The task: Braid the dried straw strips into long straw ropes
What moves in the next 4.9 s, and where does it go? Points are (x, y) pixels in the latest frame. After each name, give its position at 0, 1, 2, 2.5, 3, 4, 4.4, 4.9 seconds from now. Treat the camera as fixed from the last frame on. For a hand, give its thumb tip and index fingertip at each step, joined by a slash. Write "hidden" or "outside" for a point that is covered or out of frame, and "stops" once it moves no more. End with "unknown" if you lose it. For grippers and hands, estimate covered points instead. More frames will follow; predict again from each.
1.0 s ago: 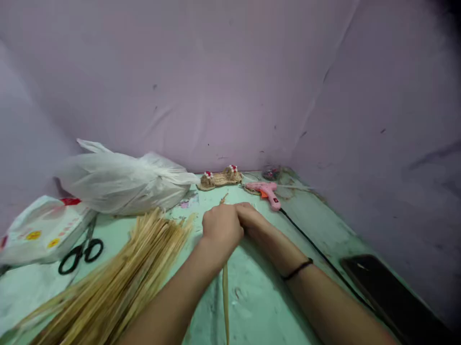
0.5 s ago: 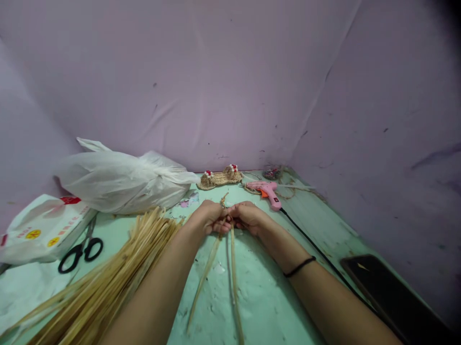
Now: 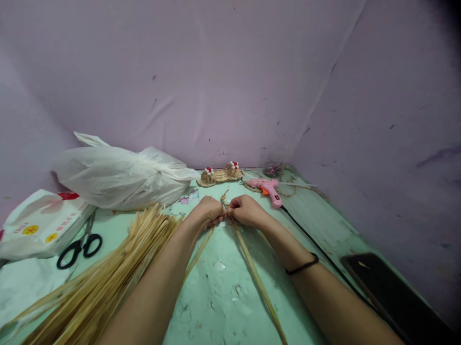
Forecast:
partly braided straw strips: (226, 217) (225, 213) (224, 216) (224, 216) (244, 226) (227, 217) stops
left hand: (225, 215)/(224, 216) (227, 214)/(226, 218) (223, 216)/(224, 217) (220, 215)/(217, 216) (235, 217)/(234, 217) (226, 219)/(228, 221) (226, 220)/(228, 223) (223, 230)/(219, 231)

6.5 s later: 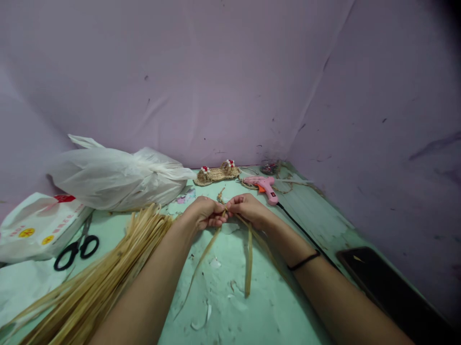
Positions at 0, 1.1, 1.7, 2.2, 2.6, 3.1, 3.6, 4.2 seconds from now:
partly braided straw strips: (225, 214) (217, 219) (219, 217) (219, 217) (242, 231) (223, 215) (221, 218) (217, 218)
left hand: (225, 211)/(229, 213) (219, 216)/(216, 213) (218, 216)/(217, 214) (215, 219)/(213, 217) (233, 225)/(232, 222) (223, 215)/(227, 217) (223, 219)/(222, 221) (219, 218)/(216, 219)
right hand: (228, 211)/(229, 213) (223, 224)/(221, 226) (222, 214)/(223, 216) (222, 216)/(222, 219) (227, 214)/(227, 218) (225, 213)/(224, 217) (228, 218)/(229, 218) (222, 215)/(226, 219)

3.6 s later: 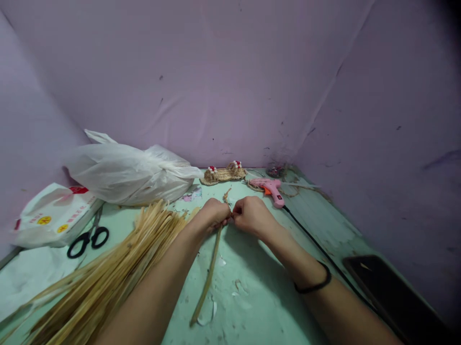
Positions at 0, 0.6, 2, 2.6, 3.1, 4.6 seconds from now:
partly braided straw strips: (228, 218) (223, 217) (250, 237) (227, 218) (228, 220) (246, 236)
left hand: (229, 218)/(229, 220) (225, 217)/(222, 217) (238, 228)/(236, 224) (227, 220)/(228, 222) (229, 219)/(227, 220) (240, 234)/(237, 229)

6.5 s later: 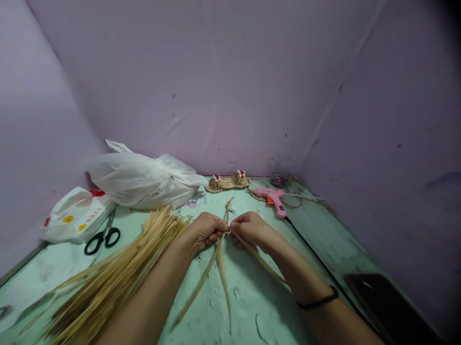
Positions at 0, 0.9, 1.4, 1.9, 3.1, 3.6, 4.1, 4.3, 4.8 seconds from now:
partly braided straw strips: (224, 233) (225, 231) (227, 231) (224, 235) (231, 225) (227, 232) stops
left hand: (227, 229)/(225, 230) (227, 229)/(226, 235) (228, 235)/(228, 238) (227, 235)/(223, 235) (233, 245)/(232, 239) (226, 234)/(230, 238) (226, 232)/(230, 236) (227, 230)/(230, 234) (230, 231)/(228, 236)
right hand: (232, 224)/(231, 230) (229, 231)/(231, 233) (230, 233)/(228, 237) (230, 244)/(229, 245) (231, 235)/(232, 236) (228, 236)/(228, 238) (231, 234)/(230, 236) stops

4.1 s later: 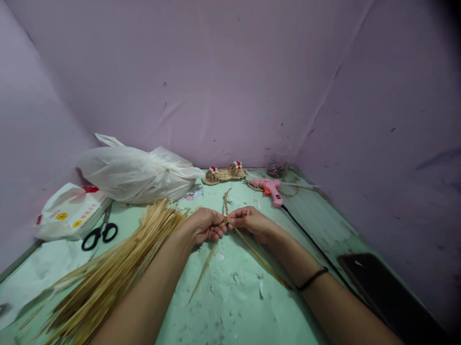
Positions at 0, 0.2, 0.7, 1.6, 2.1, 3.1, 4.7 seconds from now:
partly braided straw strips: (228, 223) (227, 222) (226, 221) (227, 221) (227, 221) (224, 223) (234, 216)
left hand: (225, 222)/(228, 225) (225, 220)/(228, 224) (228, 221)/(227, 226) (223, 224)/(224, 229) (224, 223)/(224, 228) (222, 225)/(223, 227) (237, 233)/(236, 235)
right hand: (229, 224)/(229, 226) (229, 222)/(231, 226) (230, 225)/(230, 227) (231, 225)/(232, 228) (232, 224)/(237, 230) (233, 218)/(229, 222) (237, 229)/(233, 227)

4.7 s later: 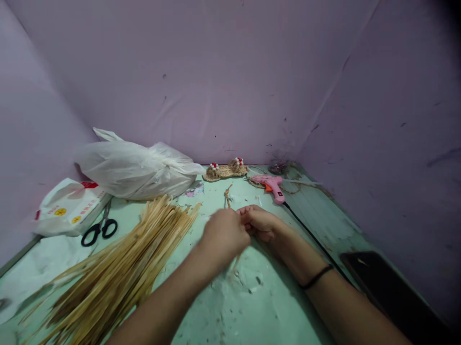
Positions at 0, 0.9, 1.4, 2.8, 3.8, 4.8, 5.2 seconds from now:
partly braided straw strips: (235, 213) (227, 220) (229, 217) (226, 223) (221, 218) (224, 225) (225, 230)
left hand: (238, 230)/(237, 232) (228, 223)/(225, 222) (226, 222)/(220, 221) (226, 225)/(227, 226) (224, 214)/(221, 215) (223, 227)/(223, 228) (221, 232)/(220, 237)
right hand: (238, 226)/(234, 224) (235, 221)/(230, 222) (233, 235)/(230, 234) (231, 220)/(234, 223) (230, 214)/(229, 219) (230, 225)/(230, 227) (229, 224)/(228, 230)

